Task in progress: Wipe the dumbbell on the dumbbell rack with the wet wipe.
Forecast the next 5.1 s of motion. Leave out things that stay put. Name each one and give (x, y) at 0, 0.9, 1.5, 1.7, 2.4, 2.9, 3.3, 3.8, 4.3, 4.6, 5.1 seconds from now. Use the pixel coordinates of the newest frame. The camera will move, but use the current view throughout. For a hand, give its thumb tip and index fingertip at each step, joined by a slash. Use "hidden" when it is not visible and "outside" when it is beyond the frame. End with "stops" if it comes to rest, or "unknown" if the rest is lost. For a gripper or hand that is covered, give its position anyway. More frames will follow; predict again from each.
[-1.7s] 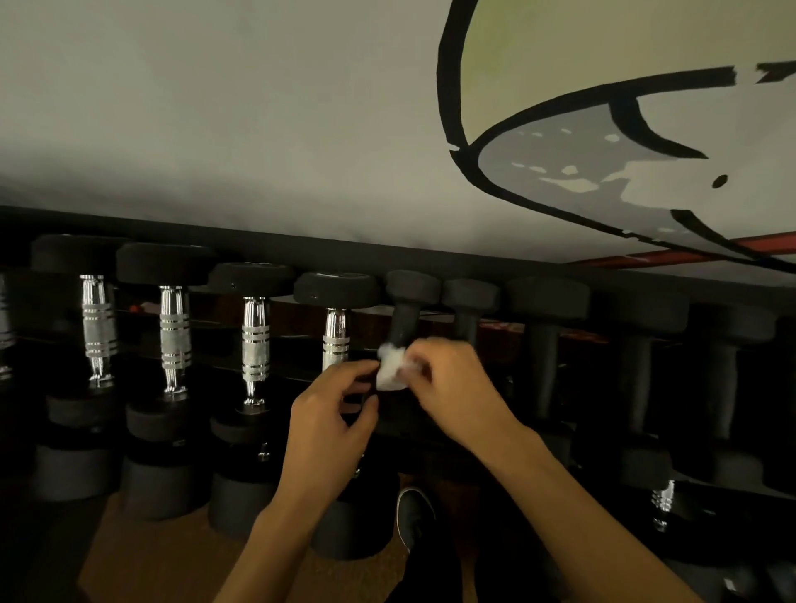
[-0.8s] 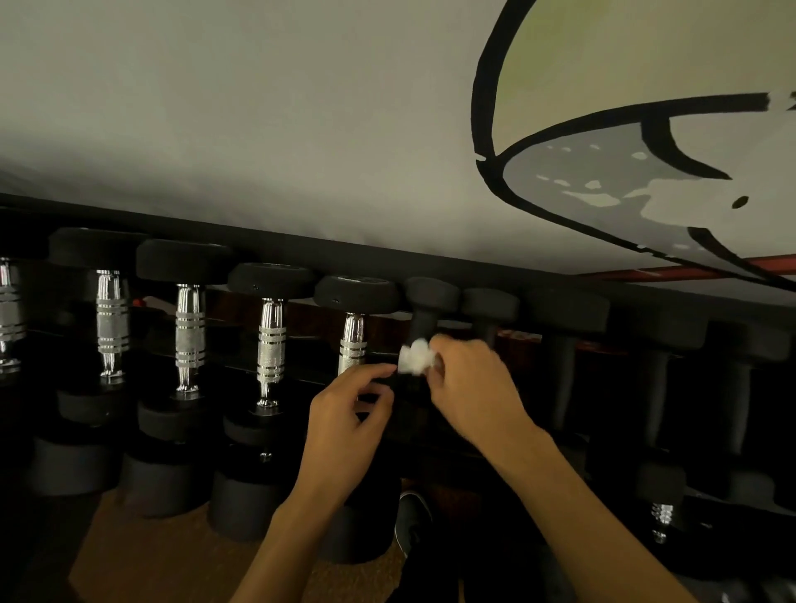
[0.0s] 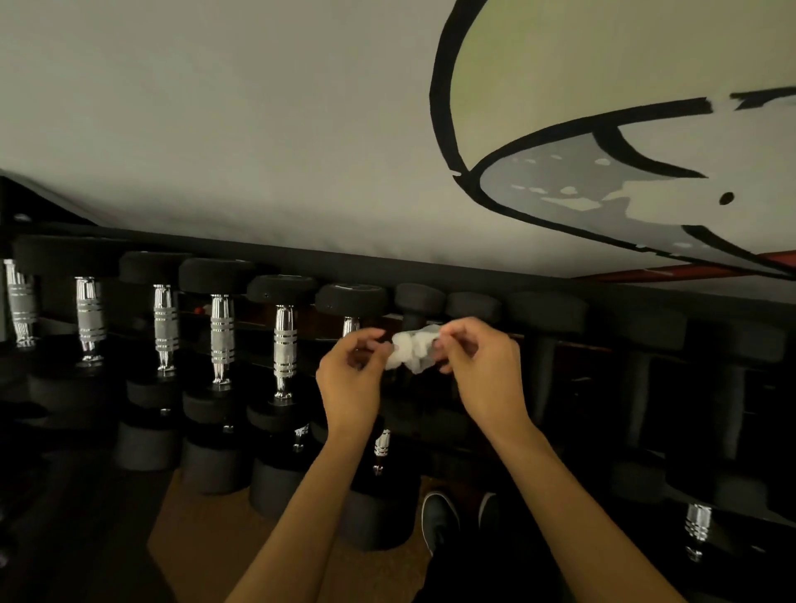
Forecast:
white wet wipe: (414, 348) (370, 417) (342, 341) (346, 335) (342, 375) (349, 365) (349, 378) (348, 370) (266, 367) (267, 345) (261, 353)
left hand: (386, 349)/(385, 336) (339, 417)/(354, 427) (316, 339)/(319, 320) (338, 339)/(347, 341) (331, 362)/(337, 366) (332, 372)/(339, 373) (330, 368)/(337, 364) (330, 379)/(334, 373) (248, 357)/(243, 354) (259, 337)/(256, 319) (256, 339)/(263, 336)
right hand: (444, 337)/(439, 335) (386, 412)/(380, 393) (383, 360)/(376, 344) (346, 333)/(348, 328) (348, 357)/(361, 365) (368, 374)/(369, 369) (371, 382)/(371, 384) (369, 387)/(366, 388) (303, 374)/(301, 375) (289, 369)/(289, 355) (283, 354)/(275, 351)

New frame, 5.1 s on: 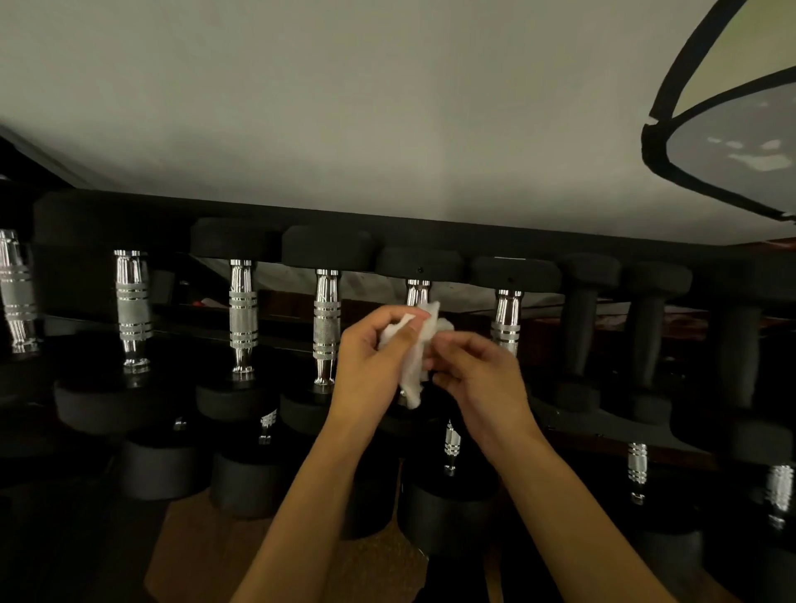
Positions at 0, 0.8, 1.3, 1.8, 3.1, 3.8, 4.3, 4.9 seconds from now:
white wet wipe: (417, 342) (413, 342) (416, 324) (414, 333) (413, 401) outside (324, 327) (325, 311)
left hand: (416, 325)/(431, 320) (385, 331)/(397, 311) (420, 344)/(400, 307) (416, 347)/(425, 345) (388, 415)/(396, 397) outside/(303, 564) (229, 371)/(231, 352) (345, 399)/(314, 347)
right hand: (437, 343)/(428, 340) (440, 316)/(434, 307) (427, 346)/(414, 335) (426, 361)/(414, 355) (452, 418)/(432, 381) outside/(351, 532) (329, 332)/(337, 333) (315, 320)/(323, 332)

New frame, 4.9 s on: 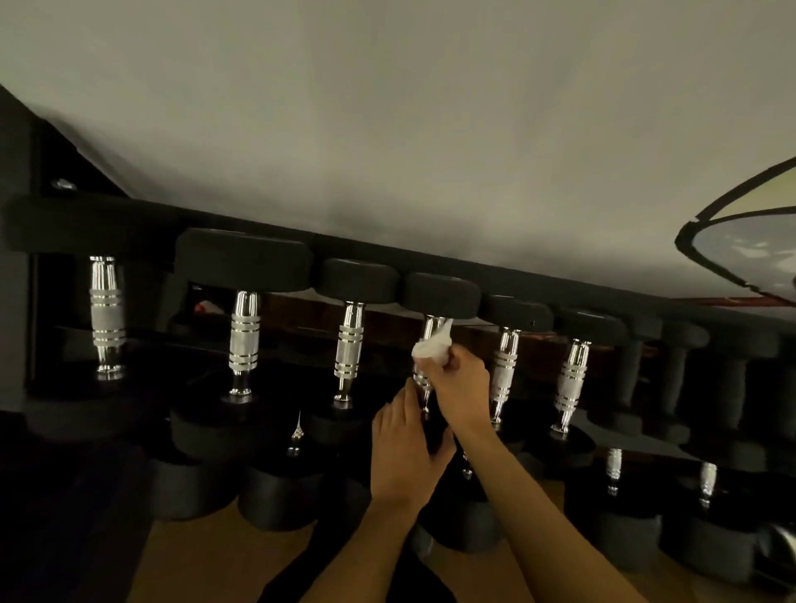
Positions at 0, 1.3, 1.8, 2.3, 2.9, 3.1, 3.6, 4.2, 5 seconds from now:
white wet wipe: (432, 348) (403, 364) (436, 376) (420, 381) (418, 371) (418, 345) (422, 346) (428, 386) (381, 373)
left hand: (455, 426)/(414, 378) (449, 419)/(417, 387) (448, 418)/(411, 380) (450, 420)/(420, 393) (452, 420)/(411, 380) (453, 420)/(410, 376) (451, 420)/(411, 377) (457, 429)/(412, 370) (346, 362)/(326, 334)
right hand: (422, 356)/(430, 367) (439, 392)/(407, 385) (450, 364)/(443, 363) (431, 385)/(429, 380) (430, 361)/(431, 356) (430, 339)/(433, 333) (439, 333)/(443, 328) (417, 405)/(419, 402) (394, 378)/(395, 369)

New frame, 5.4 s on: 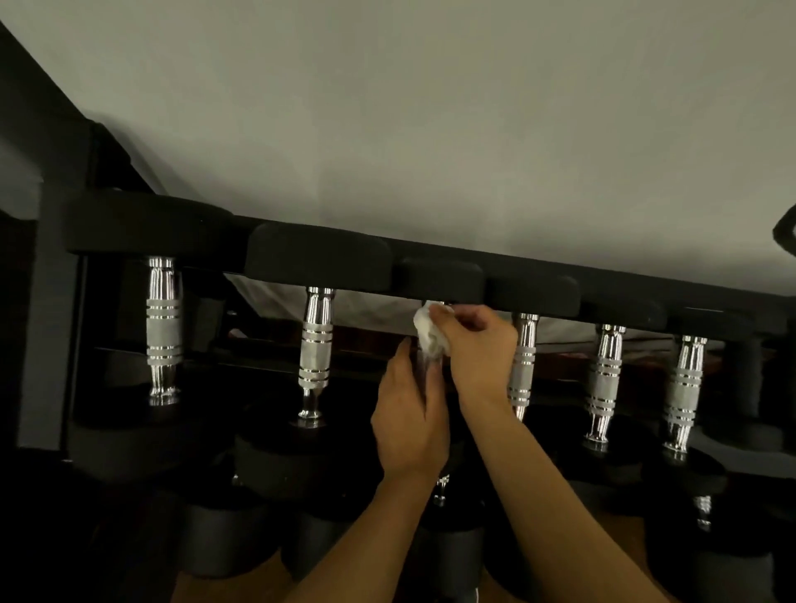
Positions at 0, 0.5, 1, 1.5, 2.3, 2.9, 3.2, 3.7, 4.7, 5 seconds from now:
white wet wipe: (430, 331) (429, 326) (431, 332) (427, 349) (444, 413) (441, 374) (436, 374) (433, 341) (331, 392) (317, 386)
left hand: (439, 357)/(417, 331) (457, 377)/(411, 336) (453, 383)/(408, 337) (432, 369)/(396, 326) (418, 374)/(407, 342) (425, 408)/(430, 397) (428, 376)/(429, 382) (439, 329)/(430, 321) (331, 384)/(318, 391) (281, 371)/(250, 395)
right hand: (438, 307)/(444, 307) (439, 307)/(448, 308) (435, 322)/(436, 311) (425, 342)/(429, 334) (431, 406)/(423, 384) (444, 364)/(456, 362) (446, 384)/(449, 367) (444, 346)/(445, 342) (339, 405)/(342, 374) (346, 396)/(344, 392)

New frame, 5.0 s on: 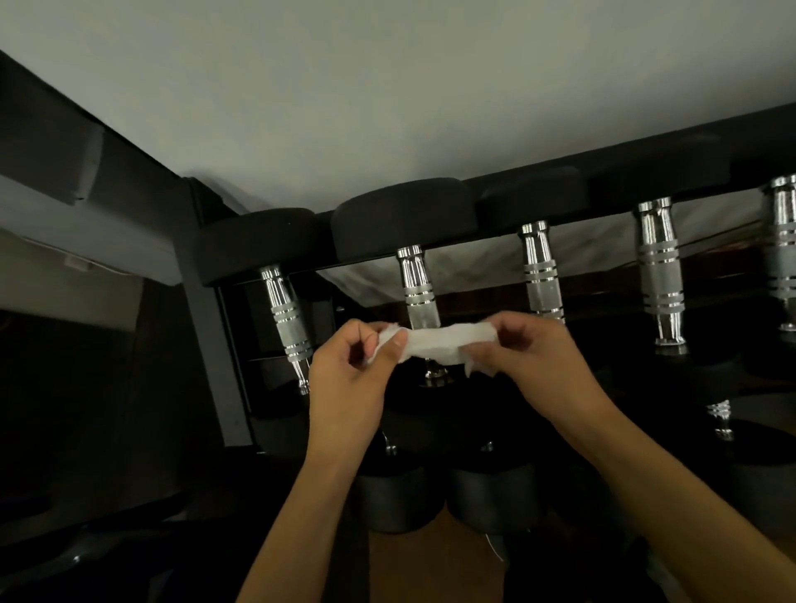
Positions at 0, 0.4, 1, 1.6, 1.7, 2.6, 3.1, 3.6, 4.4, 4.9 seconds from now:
white wet wipe: (435, 343) (433, 356) (434, 335) (424, 267) (417, 307) (412, 311) (401, 320) (416, 303) (400, 367) (303, 384)
left hand: (398, 337)/(378, 364) (408, 367)/(399, 334) (441, 340)/(433, 343) (418, 316)/(423, 290) (409, 344)/(429, 337) (414, 349)/(427, 304) (428, 371)/(421, 310) (399, 293)/(396, 277) (365, 381)/(378, 343) (290, 397)/(287, 376)
right hand: (467, 346)/(464, 343) (471, 346)/(474, 335) (435, 370)/(430, 367) (425, 336)/(408, 278) (430, 372)/(400, 318) (417, 373)/(400, 311) (433, 380)/(410, 324) (433, 296)/(427, 284) (429, 364)/(409, 347) (324, 359)/(308, 362)

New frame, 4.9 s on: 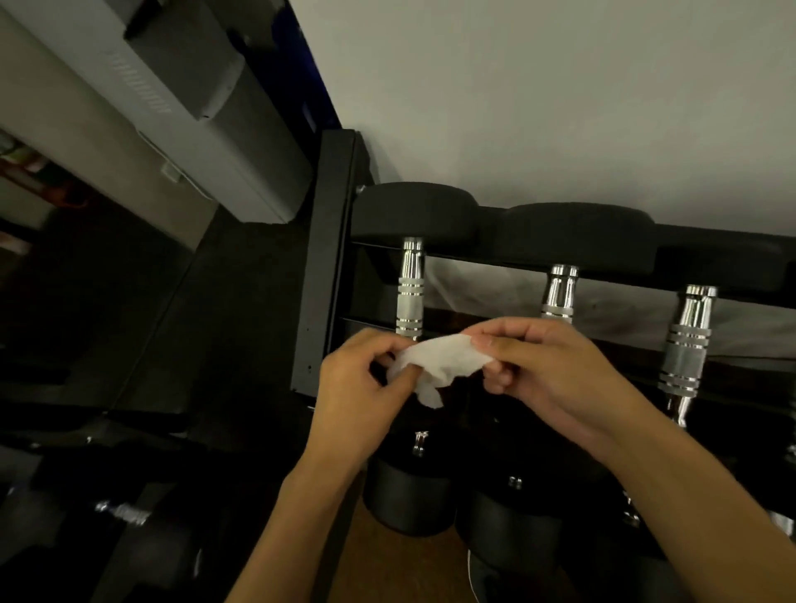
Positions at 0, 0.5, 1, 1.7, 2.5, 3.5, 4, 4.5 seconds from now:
white wet wipe: (439, 362) (401, 335) (415, 339) (403, 305) (409, 343) (412, 306) (394, 253) (406, 296)
left hand: (416, 369)/(422, 349) (375, 316)/(389, 323) (355, 306)/(368, 310) (362, 308)/(356, 286) (397, 346)/(396, 353) (402, 303)/(414, 310) (397, 275)/(412, 264) (390, 334)/(401, 320)
right hand: (474, 345)/(453, 343) (456, 328)/(450, 305) (460, 327)/(440, 333) (436, 316)/(435, 296) (420, 352)/(419, 349) (413, 319)/(404, 307) (400, 278)/(394, 254) (419, 351)/(389, 327)

